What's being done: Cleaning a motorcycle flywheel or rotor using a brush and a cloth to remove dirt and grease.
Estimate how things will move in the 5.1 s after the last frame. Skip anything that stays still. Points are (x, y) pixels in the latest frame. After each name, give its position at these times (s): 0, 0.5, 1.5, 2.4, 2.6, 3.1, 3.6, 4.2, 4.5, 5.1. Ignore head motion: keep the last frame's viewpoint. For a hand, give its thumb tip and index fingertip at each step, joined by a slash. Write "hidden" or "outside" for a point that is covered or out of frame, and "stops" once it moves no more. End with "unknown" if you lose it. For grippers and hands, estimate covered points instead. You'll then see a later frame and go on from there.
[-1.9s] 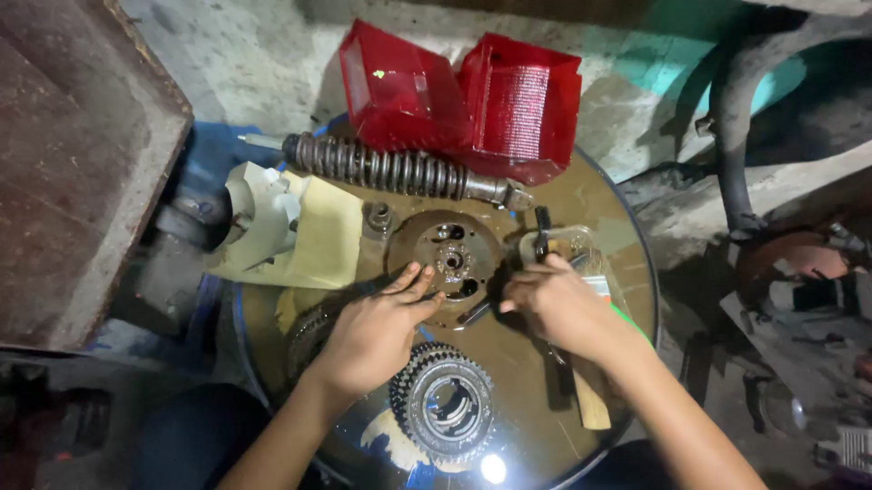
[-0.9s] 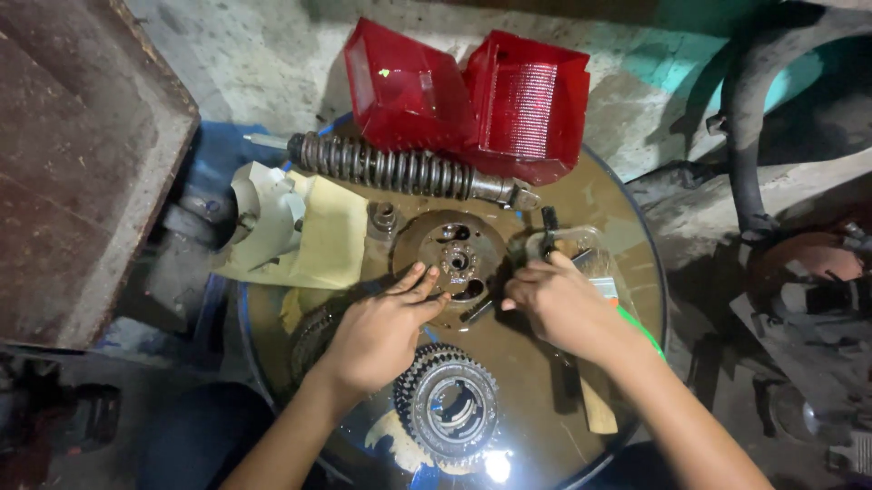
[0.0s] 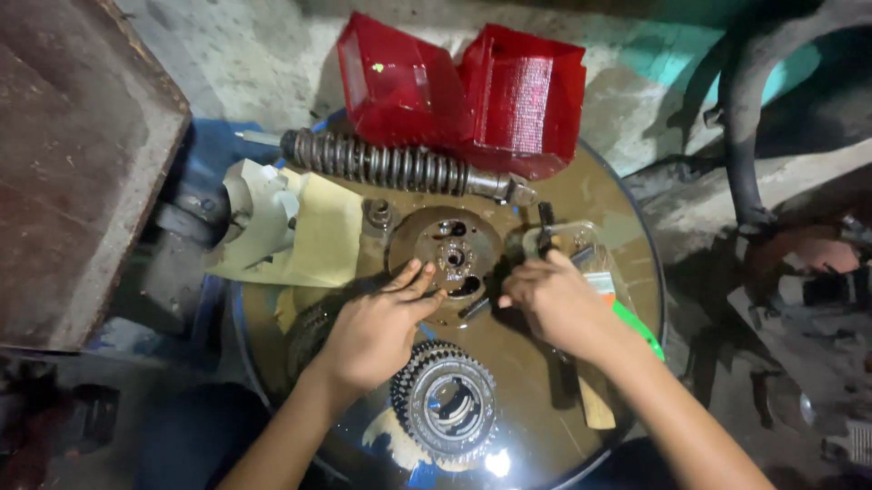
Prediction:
black toothbrush-style scrub brush: (523, 283) (537, 276) (531, 335) (545, 273) (524, 291) (539, 285) (535, 339) (520, 286) stops
right hand: (512, 303)/(510, 309) (522, 296)/(526, 301) (527, 341)/(540, 347) (533, 300)/(529, 306) (518, 313)/(514, 319) (531, 306)/(528, 312) (543, 352)/(547, 355) (512, 304)/(511, 310) (520, 306)/(513, 308) (519, 309)/(508, 311)

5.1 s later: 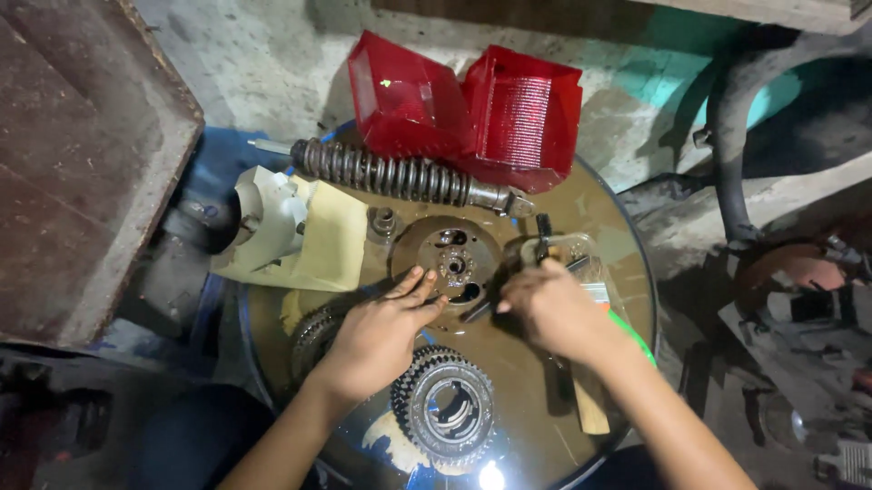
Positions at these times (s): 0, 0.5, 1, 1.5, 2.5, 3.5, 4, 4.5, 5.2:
black toothbrush-style scrub brush: (523, 289) (537, 307) (521, 295) (532, 285) (570, 280) (569, 287) (548, 327) (554, 324) (511, 319)
left hand: (408, 326)/(445, 307) (408, 325)/(444, 305) (408, 326)/(446, 304) (408, 328)/(446, 306) (453, 319)/(468, 289) (424, 308)/(426, 297) (424, 308)/(428, 293) (416, 317)/(428, 300) (402, 317)/(424, 304)
right hand: (517, 313)/(507, 315) (550, 333)/(551, 335) (511, 310)/(505, 308) (521, 305)/(513, 308) (546, 297)/(548, 294) (539, 299)/(549, 297) (566, 352)/(537, 315) (585, 345)/(582, 337) (543, 329)/(522, 308)

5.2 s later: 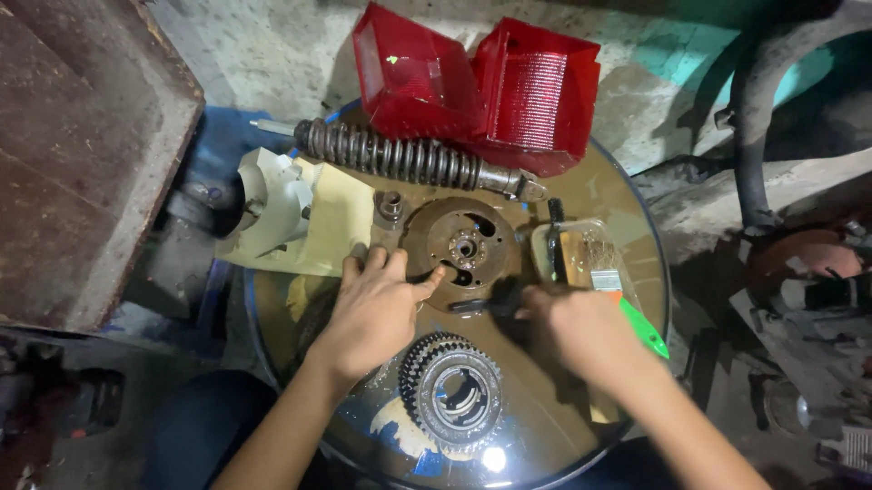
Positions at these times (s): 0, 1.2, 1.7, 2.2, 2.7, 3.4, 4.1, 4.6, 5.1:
black toothbrush-style scrub brush: (520, 309) (482, 329) (501, 327) (482, 319) (540, 306) (552, 265) (551, 268) (530, 293) (504, 326)
left hand: (410, 305)/(433, 292) (405, 304)/(444, 275) (400, 300)/(445, 279) (393, 298)/(443, 284) (393, 298)/(444, 275) (402, 300)/(439, 289) (400, 309)/(437, 288) (403, 309)/(441, 281) (397, 310)/(447, 271)
right hand: (553, 320)/(532, 298) (490, 338)/(492, 319) (525, 344)/(531, 348) (511, 330)/(490, 310) (551, 328)/(543, 316) (571, 279)/(553, 273) (566, 276)/(556, 277) (544, 301)/(531, 298) (522, 346)/(494, 317)

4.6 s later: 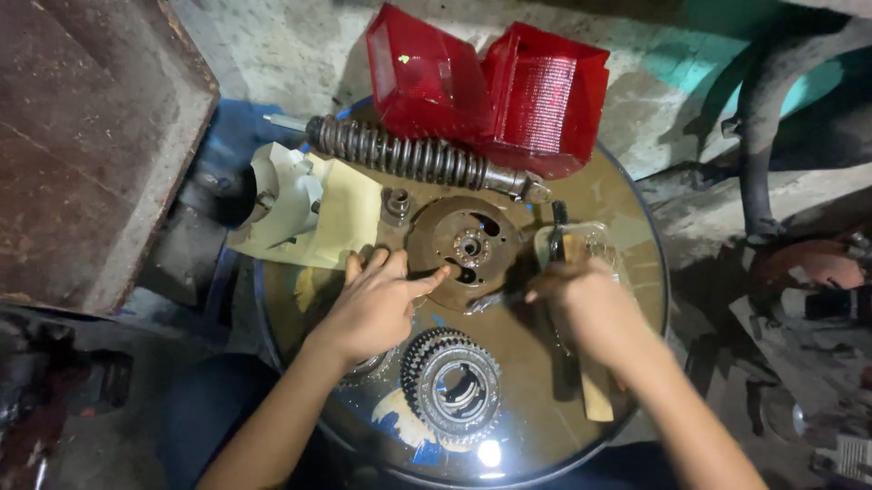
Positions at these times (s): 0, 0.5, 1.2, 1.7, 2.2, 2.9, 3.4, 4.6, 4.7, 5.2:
black toothbrush-style scrub brush: (531, 294) (504, 325) (485, 338) (553, 297) (541, 289) (538, 285) (547, 270) (552, 271) (535, 282) (551, 270)
right hand: (544, 303)/(531, 299) (521, 346)/(494, 317) (504, 354)/(483, 326) (578, 314)/(576, 320) (541, 301)/(538, 297) (546, 301)/(539, 296) (555, 280)/(548, 286) (561, 281)/(556, 282) (543, 293)/(537, 290) (555, 280)/(553, 279)

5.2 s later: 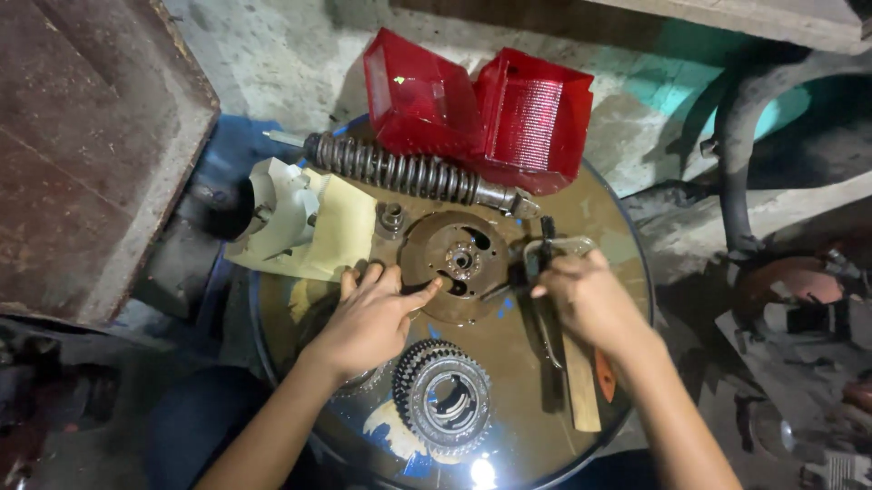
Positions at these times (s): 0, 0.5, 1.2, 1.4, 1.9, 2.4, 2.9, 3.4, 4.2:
black toothbrush-style scrub brush: (540, 279) (543, 275) (536, 288) (525, 294) (521, 303) (529, 290) (521, 305) (538, 291) (550, 283)
right hand: (544, 289)/(542, 289) (557, 287)/(550, 289) (544, 298)/(540, 295) (534, 304)/(526, 301) (526, 309)/(518, 307) (538, 295)/(535, 297) (524, 314)/(519, 311) (542, 300)/(539, 300) (554, 298)/(550, 290)

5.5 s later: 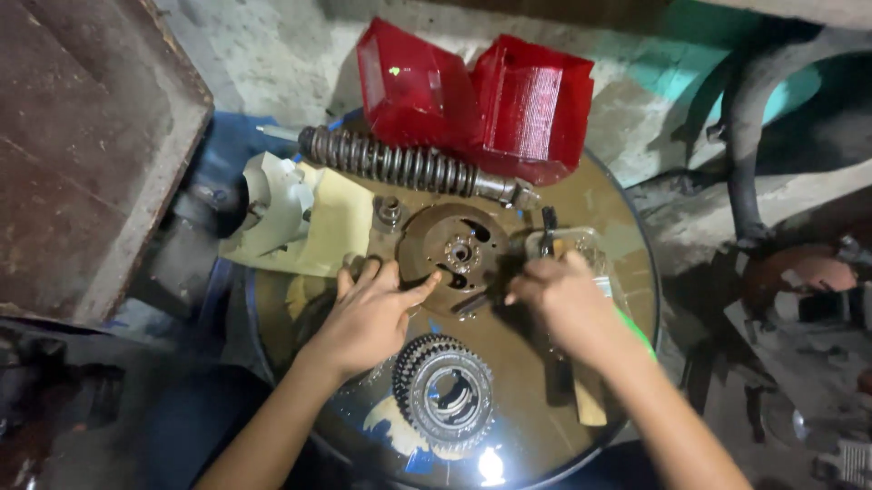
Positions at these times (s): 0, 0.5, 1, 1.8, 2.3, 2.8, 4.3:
black toothbrush-style scrub brush: (515, 290) (541, 280) (517, 299) (528, 299) (485, 280) (463, 271) (477, 267)
right hand: (520, 295)/(517, 299) (546, 287)/(542, 285) (529, 309)/(522, 309) (557, 332)/(537, 297) (496, 306)/(467, 267) (481, 289)/(452, 262) (472, 276)/(448, 246)

